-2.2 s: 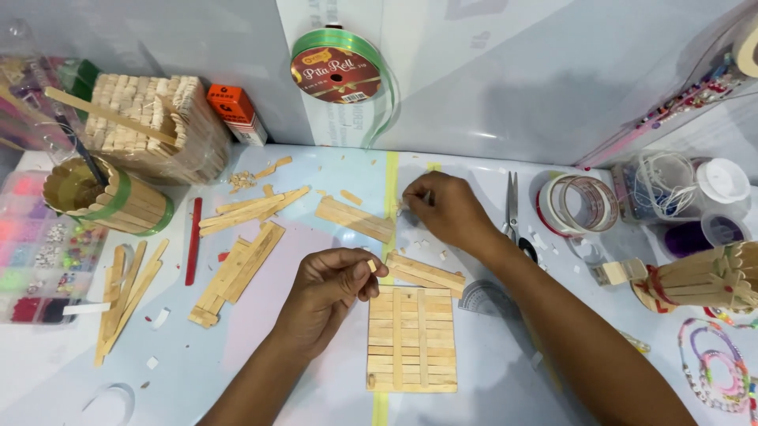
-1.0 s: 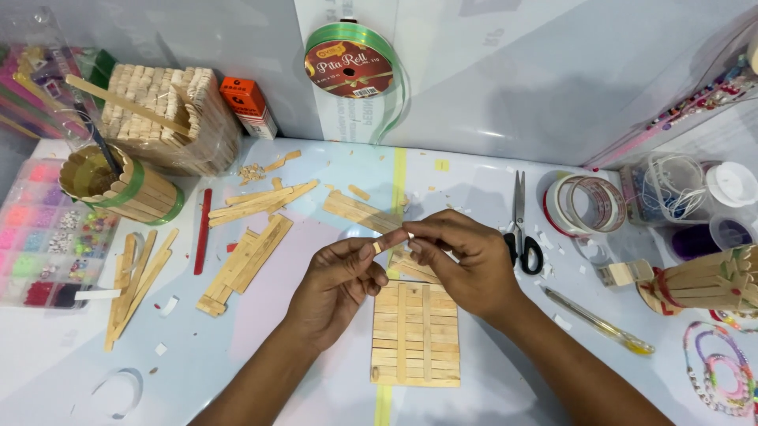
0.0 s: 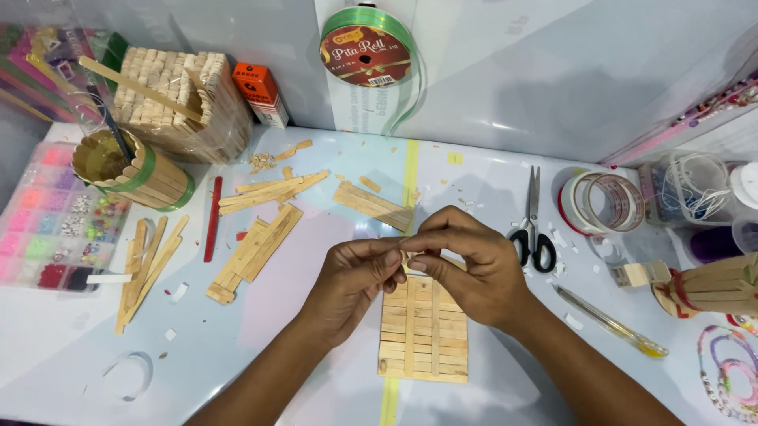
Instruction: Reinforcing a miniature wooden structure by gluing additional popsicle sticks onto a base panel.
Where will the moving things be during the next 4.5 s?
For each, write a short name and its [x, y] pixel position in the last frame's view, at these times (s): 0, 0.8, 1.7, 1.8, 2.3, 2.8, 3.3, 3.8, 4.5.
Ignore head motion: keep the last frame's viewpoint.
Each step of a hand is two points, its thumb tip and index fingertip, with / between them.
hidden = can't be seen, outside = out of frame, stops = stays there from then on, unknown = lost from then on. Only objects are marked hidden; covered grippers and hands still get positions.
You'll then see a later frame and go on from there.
right hand: [413, 259]/[403, 243] [408, 258]/[399, 241] [407, 258]/[396, 244] [407, 258]/[397, 242] [405, 255]/[393, 242] [402, 257]/[393, 242] [399, 258]/[391, 246] [395, 253]/[386, 247] [408, 260]/[395, 252]

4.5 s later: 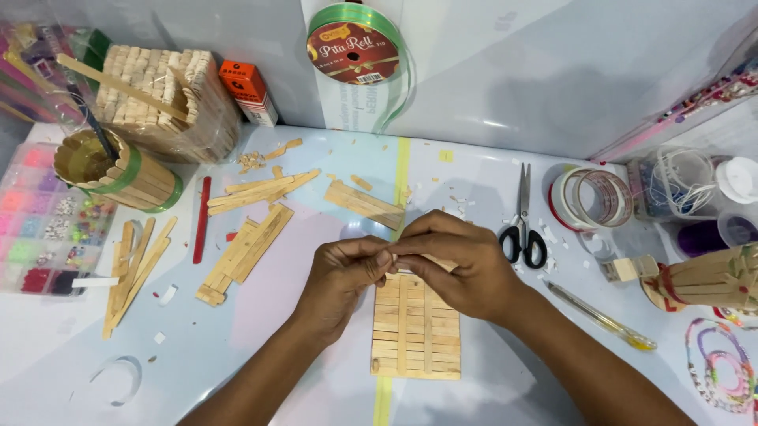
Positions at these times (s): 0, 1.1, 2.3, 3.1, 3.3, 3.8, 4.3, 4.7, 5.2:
right hand: [399, 258]/[386, 250] [523, 273]/[525, 266] [430, 293]/[407, 251] [425, 280]/[397, 251] stops

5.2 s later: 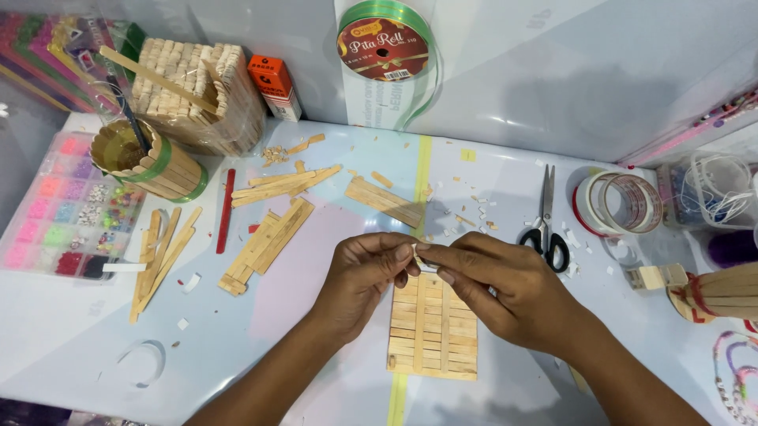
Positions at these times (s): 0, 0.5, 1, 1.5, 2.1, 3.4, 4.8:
small wooden stick piece: [415, 251] [415, 251] [418, 252] [411, 245] [387, 222] [409, 236] [416, 244]
metal cutter blade: [430, 265] [431, 264] [438, 260] [525, 242] [593, 308] hidden hidden
left hand: [409, 252]/[420, 247] [409, 252]/[418, 248] [411, 253]/[419, 249] [404, 249]/[414, 243] [381, 226]/[388, 226] [402, 235]/[415, 231] [408, 241]/[421, 239]
right hand: [448, 274]/[422, 246] [447, 273]/[424, 245] [452, 270]/[427, 241] [534, 255]/[518, 219] [603, 321]/[607, 318] [455, 232]/[451, 223] [441, 244]/[434, 231]

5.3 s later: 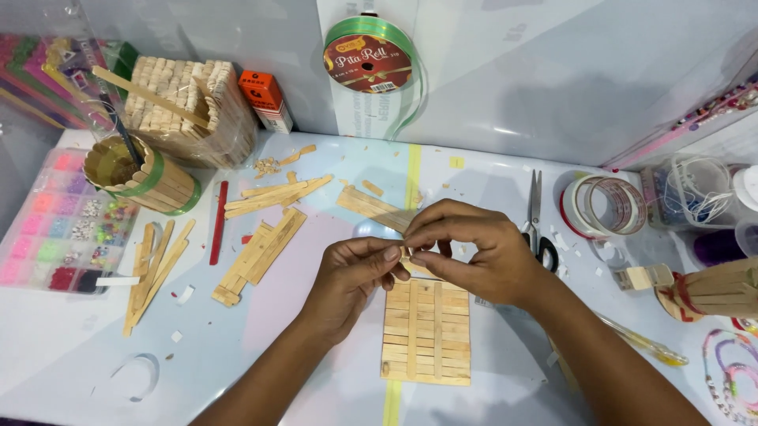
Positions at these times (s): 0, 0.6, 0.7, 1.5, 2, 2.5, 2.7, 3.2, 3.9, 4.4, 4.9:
small wooden stick piece: [404, 252] [402, 254] [402, 254] [401, 255] [403, 257] [407, 265] [414, 276] [412, 273] [410, 268] [410, 270] hidden
left hand: [395, 252]/[407, 247] [394, 251]/[408, 248] [394, 251]/[407, 249] [396, 253]/[407, 251] [397, 254]/[409, 251] [405, 262]/[412, 257] [416, 274]/[418, 269] [415, 277]/[418, 272] [427, 284]/[418, 243] [420, 282]/[416, 254] [422, 284]/[420, 278]
right hand: [414, 258]/[405, 245] [409, 257]/[399, 245] [409, 257]/[399, 245] [406, 256]/[397, 243] [407, 258]/[398, 248] [407, 267]/[403, 258] [410, 280]/[411, 272] [410, 280]/[406, 272] [415, 270]/[410, 265] [421, 276]/[414, 270] [433, 265]/[421, 272]

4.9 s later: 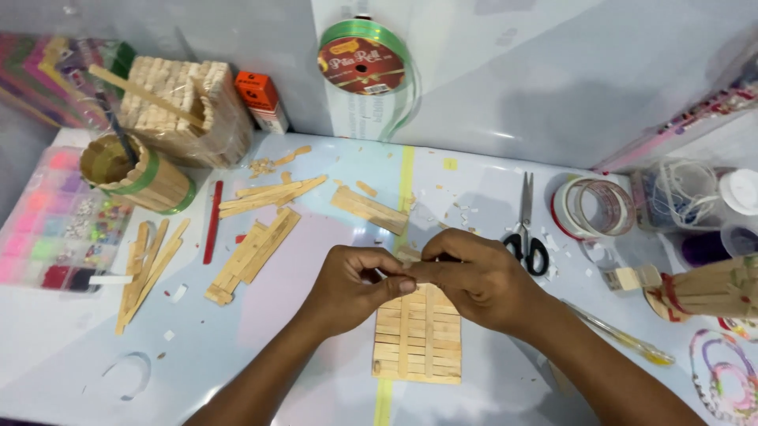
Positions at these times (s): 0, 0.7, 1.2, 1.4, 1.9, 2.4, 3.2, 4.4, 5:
small wooden stick piece: hidden hidden [392, 245] [389, 248] [385, 256] stops
metal cutter blade: hidden hidden [567, 309] [577, 299] [476, 268] [397, 271] stops
left hand: [413, 284]/[411, 278] [391, 256]/[396, 253] [382, 253]/[389, 242] [382, 252]/[392, 240] [382, 260]/[389, 253] [374, 257]/[377, 256] [373, 249]/[375, 262] stops
right hand: [422, 264]/[411, 271] [508, 281]/[494, 266] [577, 325]/[579, 316] [583, 311]/[582, 304] [484, 290]/[468, 261] [413, 281]/[397, 256] [405, 274]/[385, 262] stops

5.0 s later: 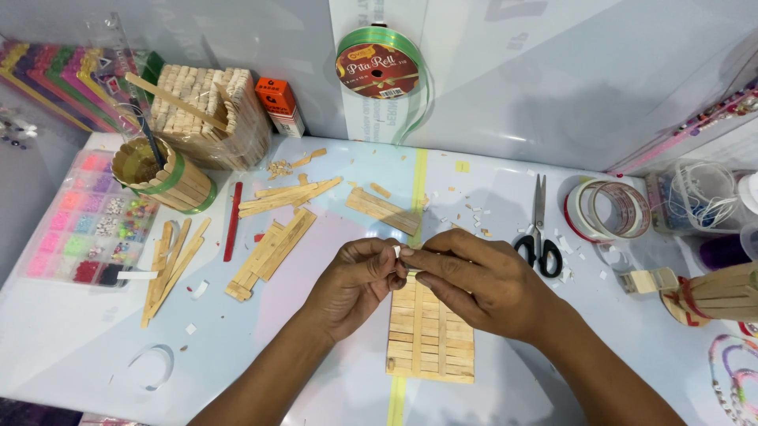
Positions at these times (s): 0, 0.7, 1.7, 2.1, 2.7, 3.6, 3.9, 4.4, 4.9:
small wooden stick piece: [398, 252] [398, 252] [402, 254] [402, 257] [414, 268] [441, 311] [466, 300] [516, 265] [518, 265]
metal cutter blade: [412, 269] [411, 268] [426, 262] [493, 243] [615, 324] hidden hidden hidden hidden
left hand: [393, 250]/[397, 259] [392, 249]/[396, 261] [399, 253]/[405, 260] [400, 256]/[406, 258] [409, 271]/[419, 267] [437, 313]/[440, 313] [443, 303]/[455, 289] [428, 321]/[432, 279] [422, 323]/[421, 282]
right hand: [425, 270]/[405, 255] [425, 269]/[404, 255] [430, 264]/[410, 248] [487, 244]/[467, 227] [615, 334]/[604, 307] [443, 324]/[439, 304] [463, 311]/[465, 291] [512, 278]/[515, 256] [516, 279]/[519, 256]

